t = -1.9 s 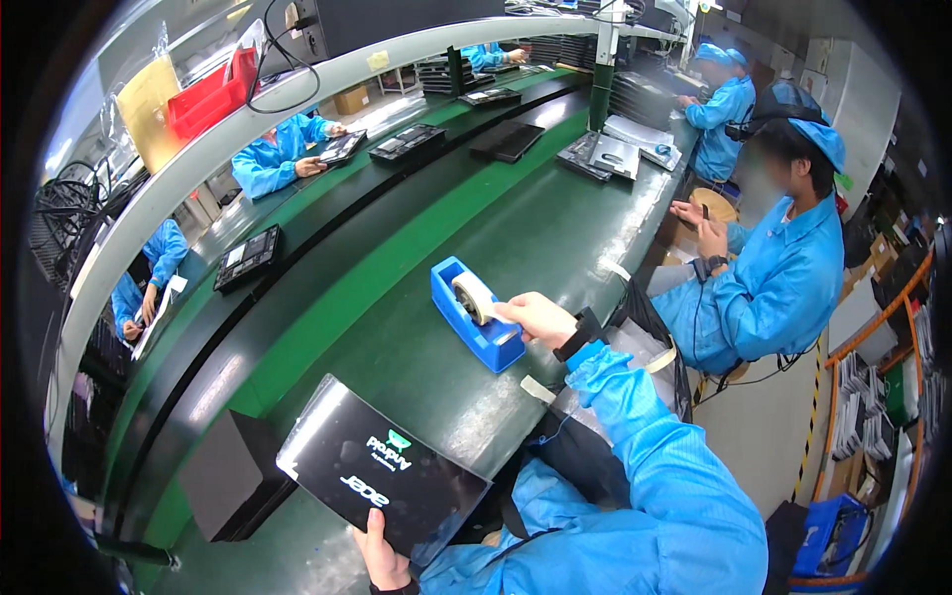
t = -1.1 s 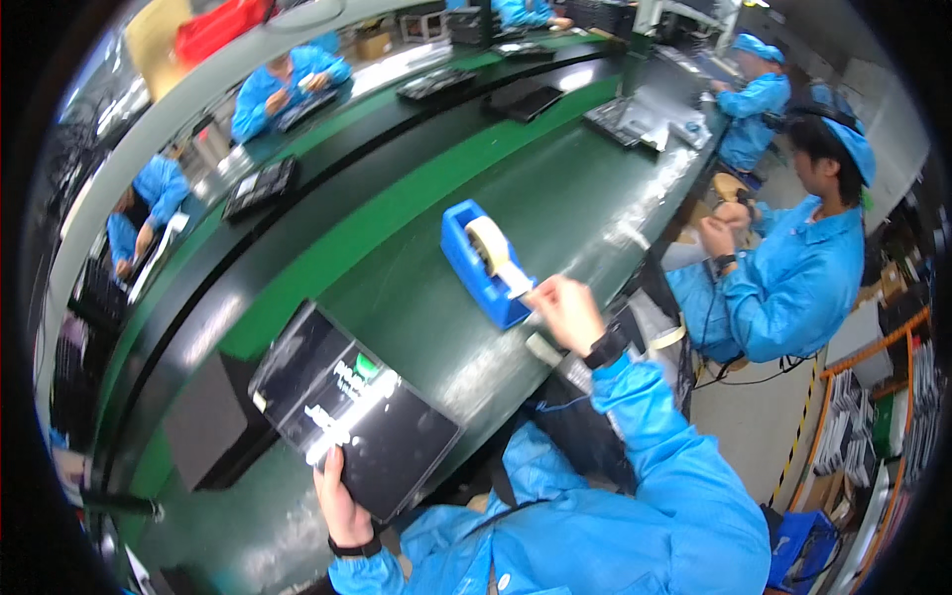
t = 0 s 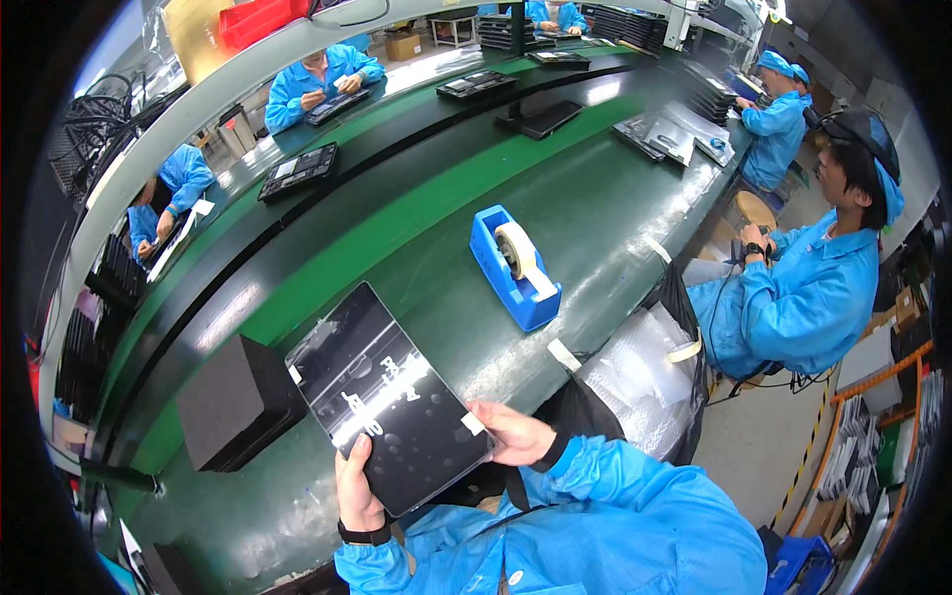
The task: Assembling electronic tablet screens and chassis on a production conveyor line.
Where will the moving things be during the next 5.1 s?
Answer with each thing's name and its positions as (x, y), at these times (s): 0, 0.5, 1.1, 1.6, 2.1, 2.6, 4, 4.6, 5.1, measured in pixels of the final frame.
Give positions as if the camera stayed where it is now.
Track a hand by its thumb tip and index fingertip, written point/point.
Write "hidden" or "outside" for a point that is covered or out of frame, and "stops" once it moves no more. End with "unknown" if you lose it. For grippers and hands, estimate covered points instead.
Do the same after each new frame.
black Acer tablet: (387, 397) (378, 395) (399, 322) (346, 251) (324, 250) (292, 267) stops
left hand: (365, 438)/(365, 418) (363, 434)/(357, 417) (364, 395)/(380, 378) (297, 274)/(307, 270) (280, 263)/(277, 279) (317, 274)/(316, 266) (337, 504)/(320, 489) (337, 491)/(332, 482) (329, 450)/(337, 464)
right hand: (472, 408)/(461, 422) (459, 406)/(462, 408) (445, 363)/(436, 384) (434, 351)/(426, 334) (510, 378)/(508, 368) (500, 370)/(500, 365) (514, 361)/(506, 353) (512, 358)/(505, 353) (494, 340)/(488, 341)

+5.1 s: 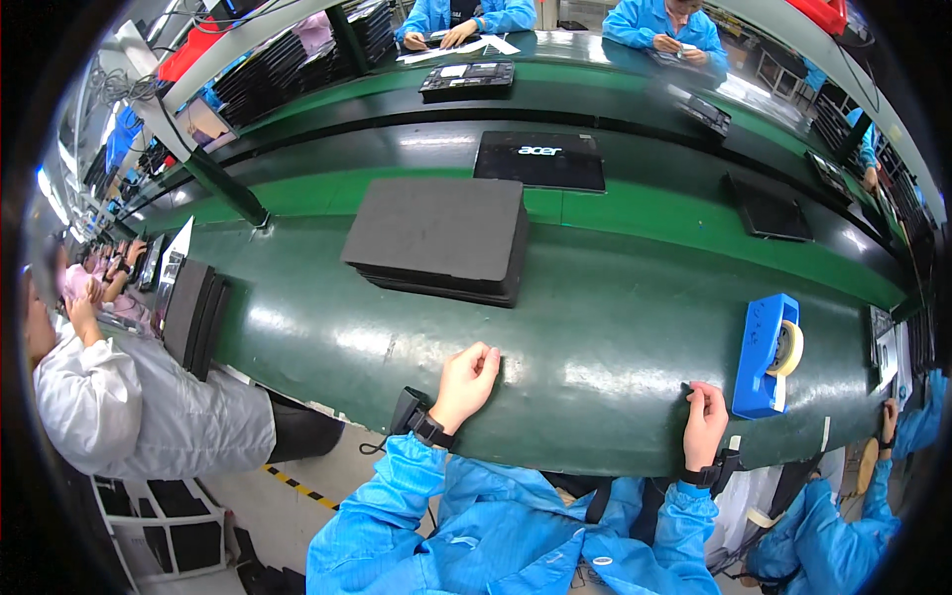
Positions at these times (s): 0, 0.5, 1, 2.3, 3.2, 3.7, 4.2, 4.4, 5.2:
black Acer tablet: (769, 210) (769, 210) (769, 210) (685, 178) (578, 341) (587, 343) (587, 335) (586, 310) (558, 324)
dark gray foam sheet: hidden hidden hidden (747, 217) hidden hidden hidden (698, 377) (698, 377)
left hand: (497, 352)/(489, 366) (500, 343)/(496, 357) (488, 336)/(491, 351) (702, 177)/(695, 178) (553, 382)/(558, 369) (537, 363)/(514, 373) (531, 350)/(529, 366) (500, 331)/(553, 306) (567, 364)/(569, 336)
right hand: (700, 390)/(694, 386) (701, 389)/(697, 387) (693, 389)/(691, 386) (682, 389)/(677, 385) (700, 399)/(702, 388) (683, 394)/(689, 403) (703, 399)/(693, 397) (692, 425)/(681, 400) (774, 374)/(761, 380)

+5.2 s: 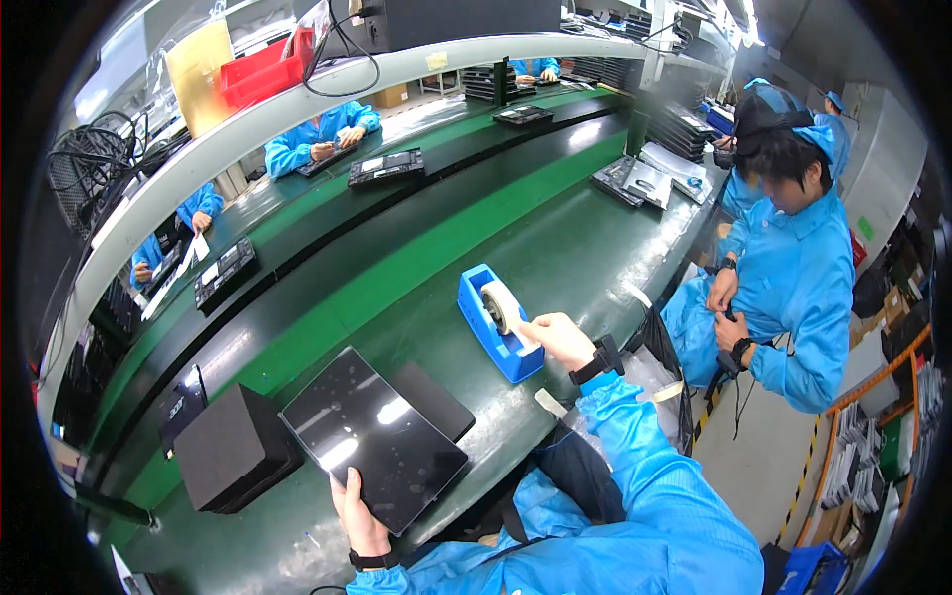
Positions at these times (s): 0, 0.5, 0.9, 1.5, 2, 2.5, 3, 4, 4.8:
small piece of masking tape: hidden (529, 347) (530, 356) (466, 465) (465, 457) (459, 412) (453, 360) (295, 429) (284, 431)
left hand: (354, 471)/(345, 451) (357, 467)/(345, 446) (357, 473)/(347, 452) (359, 478)/(351, 455) (352, 481)/(342, 458) (354, 486)/(339, 464) (348, 502)/(357, 468) (360, 488)/(358, 469) (346, 486)/(345, 469)
right hand: (522, 324)/(522, 336) (533, 356)/(535, 358) (535, 363)/(531, 369) (465, 467)/(461, 422) (491, 440)/(493, 436) (445, 459)/(453, 470) (454, 431)/(438, 422) (519, 321)/(523, 336) (530, 365)/(536, 371)

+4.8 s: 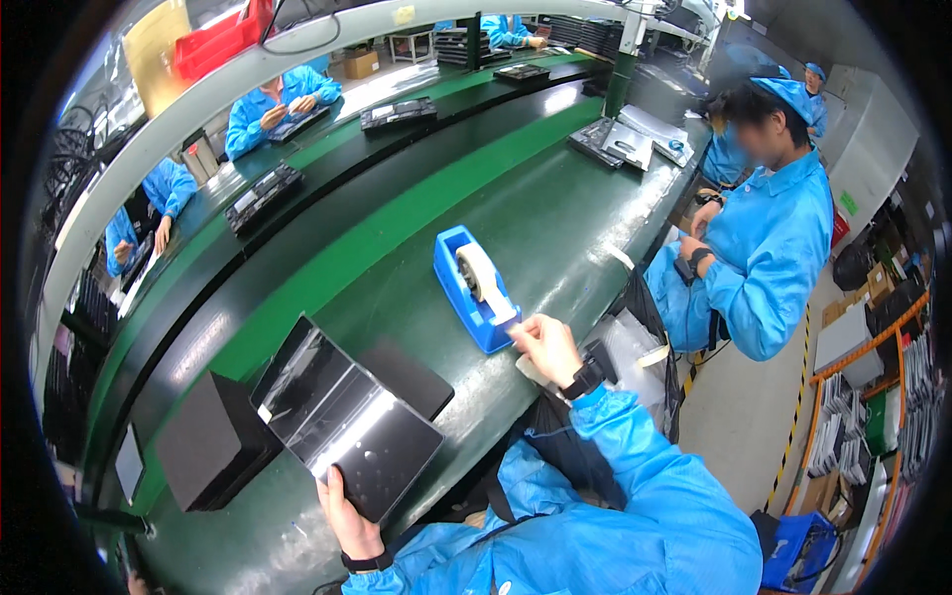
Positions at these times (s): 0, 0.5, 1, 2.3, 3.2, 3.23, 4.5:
black Acer tablet: (347, 416) (362, 417) (362, 422) (342, 428) (353, 404) (355, 405) (333, 392)
small piece of masking tape: (263, 414) (276, 397) (281, 399) (254, 416) (290, 346) (290, 346) (266, 333)
small piece of masking tape: (510, 323) (462, 428) (429, 430) (427, 435) hidden hidden hidden
left hand: (331, 468)/(329, 449) (340, 469)/(334, 447) (338, 470)/(337, 450) (332, 475)/(324, 453) (338, 483)/(356, 449) (338, 483)/(356, 449) (287, 473)/(297, 451)
right hand: (515, 330)/(521, 336) (463, 428)/(434, 382) (443, 456)/(414, 419) (425, 426)/(426, 437) (439, 411)/(416, 422) (439, 412)/(416, 423) (392, 418)/(382, 438)

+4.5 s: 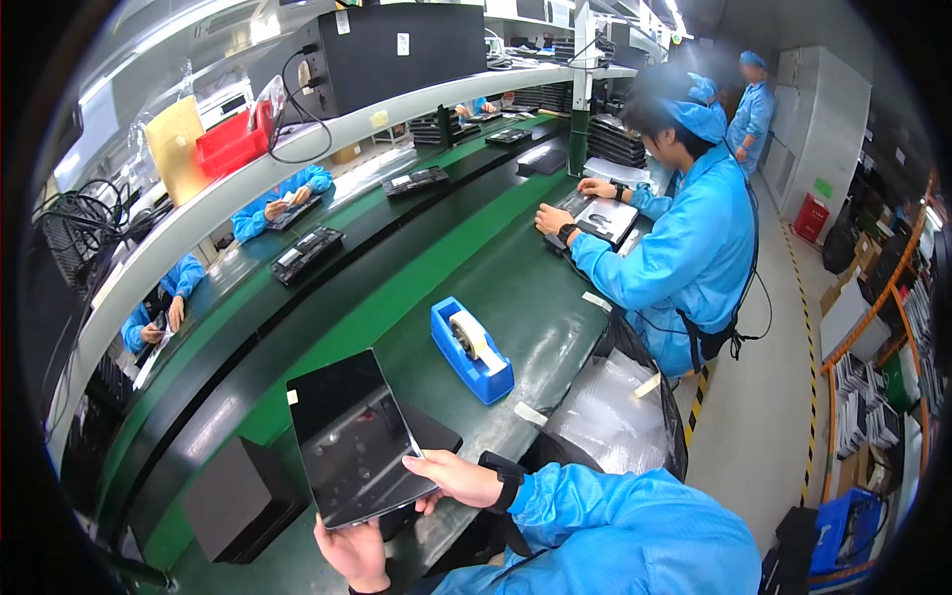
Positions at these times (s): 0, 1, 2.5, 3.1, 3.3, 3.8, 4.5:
black Acer tablet: (357, 437) (312, 432) (291, 346) stops
dark gray foam sheet: (424, 446) (424, 446) (424, 446) (392, 477) (379, 483) (369, 485) (211, 506)
small piece of masking tape: (293, 397) (267, 390) (298, 387) stops
left hand: (317, 517)/(326, 495) (299, 494)/(302, 473) (371, 541)/(371, 530) (375, 526)/(356, 518) (363, 535)/(340, 525) (342, 545)/(324, 535) (182, 553)/(180, 546)
right hand: (409, 459)/(401, 480) (371, 438)/(364, 447) (328, 352)/(332, 366) (444, 431)/(448, 422) (436, 438)/(424, 423) (431, 440)/(419, 429) (241, 497)/(245, 472)

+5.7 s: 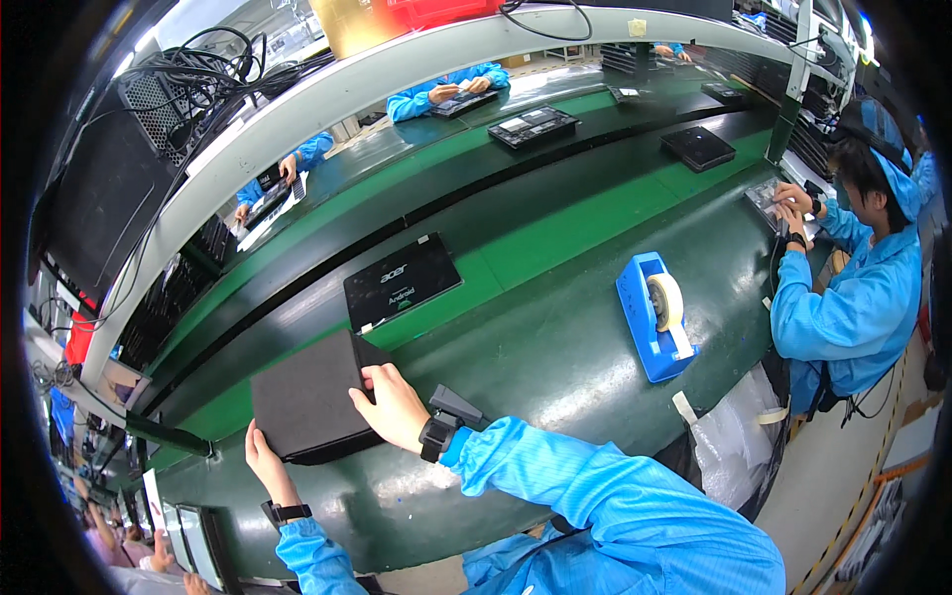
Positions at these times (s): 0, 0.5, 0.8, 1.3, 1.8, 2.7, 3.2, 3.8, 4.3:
left hand: (255, 431)/(256, 418) (260, 434)/(260, 423) (262, 436)/(260, 424) (266, 431)/(268, 419) (262, 432)/(266, 419) (372, 515)/(368, 504) (373, 526)/(368, 516) (383, 516)/(388, 510) (390, 517)/(394, 510)
right hand: (355, 392)/(365, 375) (357, 393)/(366, 358) (357, 391)/(366, 356) (363, 400)/(380, 362) (362, 390)/(378, 360) (566, 423)/(562, 425) (566, 428)/(561, 430) (575, 412)/(568, 413) (588, 407)/(582, 407)

